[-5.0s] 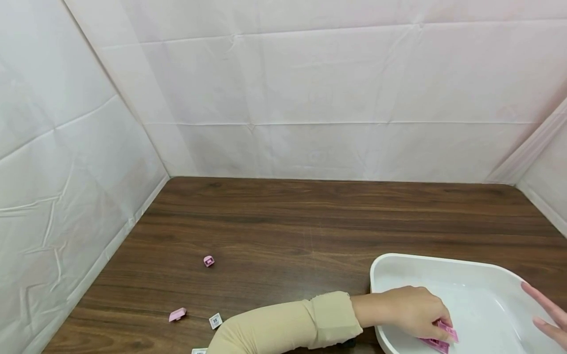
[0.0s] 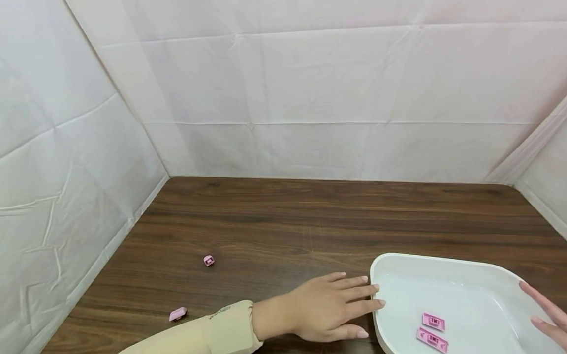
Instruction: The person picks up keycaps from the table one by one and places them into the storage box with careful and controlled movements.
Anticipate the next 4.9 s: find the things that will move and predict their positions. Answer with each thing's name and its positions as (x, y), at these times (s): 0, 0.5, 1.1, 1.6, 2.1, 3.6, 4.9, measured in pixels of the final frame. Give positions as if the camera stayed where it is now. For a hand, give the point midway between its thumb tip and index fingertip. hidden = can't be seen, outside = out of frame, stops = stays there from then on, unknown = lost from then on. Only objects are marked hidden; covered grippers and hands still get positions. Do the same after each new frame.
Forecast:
left hand: (374, 313) (355, 310) (336, 305) (320, 304) (304, 298) (257, 295) (236, 311)

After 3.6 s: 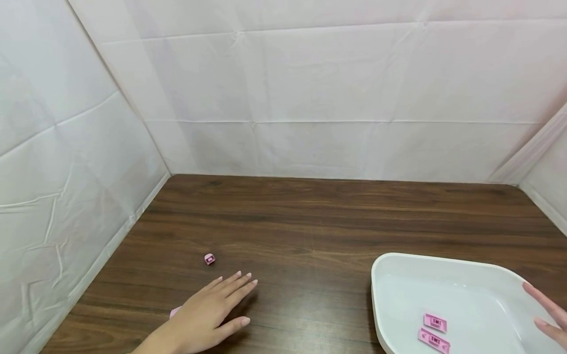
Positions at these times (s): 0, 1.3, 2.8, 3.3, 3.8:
small white square keycap: hidden (216, 318) (219, 316) (223, 313) (227, 310)
left hand: (257, 294) (236, 310) (233, 314) (238, 310) (242, 307)

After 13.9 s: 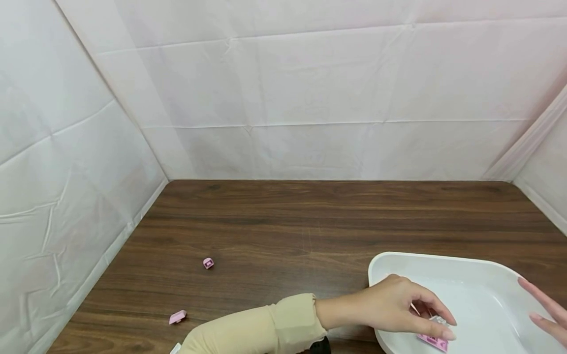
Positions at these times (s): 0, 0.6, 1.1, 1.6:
small white square keycap: (439, 322) (434, 327) (432, 330) (430, 334)
left hand: (444, 326) (440, 331) (437, 336) (435, 340)

